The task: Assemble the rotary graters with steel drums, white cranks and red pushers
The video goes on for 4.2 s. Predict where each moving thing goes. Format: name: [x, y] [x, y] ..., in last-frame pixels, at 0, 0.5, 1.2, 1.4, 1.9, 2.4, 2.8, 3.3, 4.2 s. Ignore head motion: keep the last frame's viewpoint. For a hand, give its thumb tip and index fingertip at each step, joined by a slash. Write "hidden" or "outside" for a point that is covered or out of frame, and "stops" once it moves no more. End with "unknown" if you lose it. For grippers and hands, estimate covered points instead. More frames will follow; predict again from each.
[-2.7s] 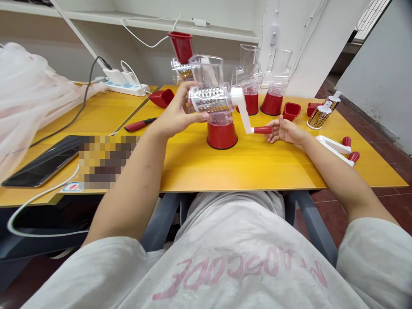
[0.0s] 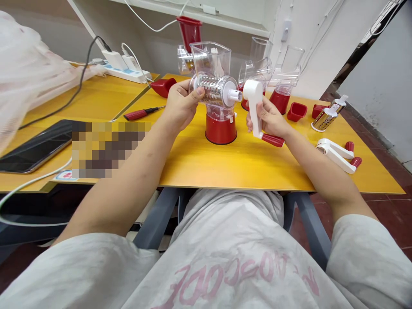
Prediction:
clear grater with red base and steel drum: [217, 97] [219, 100] [220, 101] [219, 102] [218, 100] [220, 101] [220, 101] [229, 101] [236, 103]
white crank with red knob: [256, 114] [247, 123] [247, 124] [246, 124] [246, 120] [248, 122] [248, 122] [259, 110] [277, 80]
left hand: [205, 88]/[204, 90] [205, 90]/[207, 95] [204, 92]/[211, 96] [205, 90]/[210, 95] [203, 89]/[211, 95] [205, 92]/[211, 98] [207, 92]/[212, 96] [217, 96]/[214, 100] [234, 106]/[222, 86]
right hand: [256, 102]/[246, 104] [245, 114]/[235, 118] [243, 119]/[239, 122] [242, 114]/[238, 129] [247, 121]/[239, 123] [247, 116]/[241, 126] [244, 121]/[241, 126] [256, 133]/[262, 126] [293, 76]/[283, 78]

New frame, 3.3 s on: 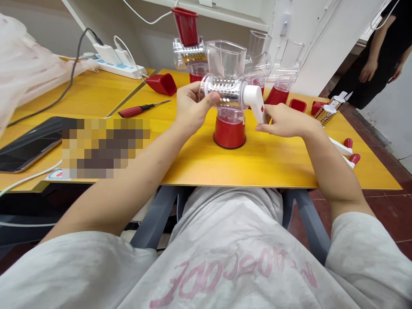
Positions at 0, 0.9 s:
white crank with red knob: [258, 106] [277, 76]
left hand: [215, 92]/[212, 97] [232, 103]/[221, 82]
right hand: [255, 130]/[262, 123] [294, 70]/[283, 74]

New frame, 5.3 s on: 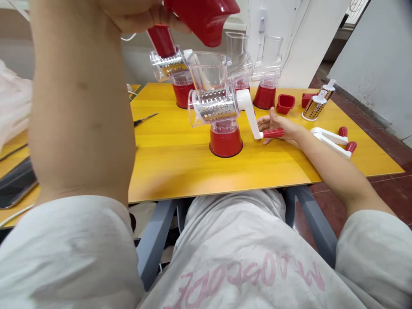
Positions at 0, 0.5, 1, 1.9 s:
red pusher: hidden hidden [228, 16] [209, 62]
right hand: [263, 100]/[258, 125] outside [222, 17]/outside [203, 57]/[187, 52]

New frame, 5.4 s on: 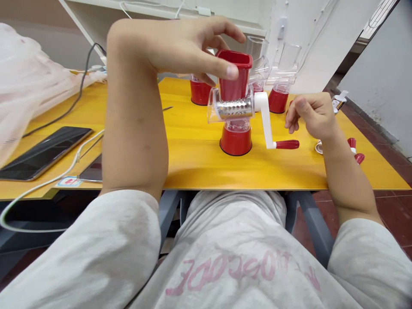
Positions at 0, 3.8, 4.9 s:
red pusher: [234, 76] [171, 43] [171, 43]
clear grater body with red base: [257, 70] [256, 81] [254, 106]
left hand: [237, 88]/[241, 50] [260, 81]/[254, 67] unknown
right hand: [296, 98]/[288, 122] [261, 134]/[261, 137] [248, 141]/[248, 106]

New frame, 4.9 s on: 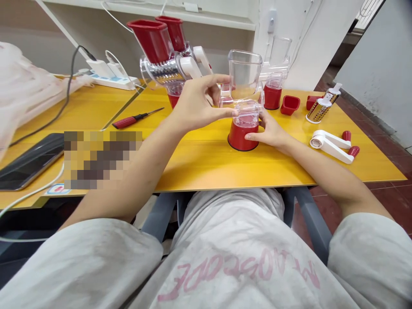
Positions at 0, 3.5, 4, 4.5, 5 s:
perforated steel drum: [319, 111] [317, 84] [245, 92] [175, 77] [197, 102]
right hand: [240, 139]/[239, 103] [330, 66]/[342, 72] [284, 81]/[284, 74] [322, 139]/[325, 131] [317, 145]/[321, 138]

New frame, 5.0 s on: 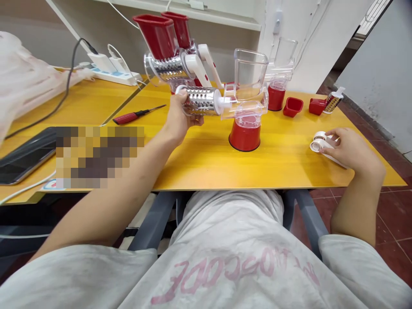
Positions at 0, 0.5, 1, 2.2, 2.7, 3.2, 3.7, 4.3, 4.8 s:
perforated steel drum: [200, 100] [215, 104] [221, 105] [229, 102] [236, 101] [239, 105] [240, 105] [243, 104] [248, 102]
white crank with red knob: [330, 154] [315, 143] [289, 105] [284, 114] [284, 117] [284, 115] [277, 121] [277, 121] [273, 120]
left hand: [179, 83]/[193, 96] [197, 96]/[207, 98] [204, 101]/[209, 92] [227, 122]/[228, 99] [231, 122]/[232, 107] [222, 110]/[227, 111] [227, 116]/[229, 118] [228, 118]/[231, 119] [240, 121]/[238, 120]
right hand: [319, 148]/[323, 142] [303, 135]/[313, 128] [288, 79]/[282, 93] [277, 109]/[275, 112] [281, 110]/[272, 112] [282, 107]/[275, 110] [260, 122]/[269, 115] [258, 124]/[268, 118] [268, 113]/[268, 117]

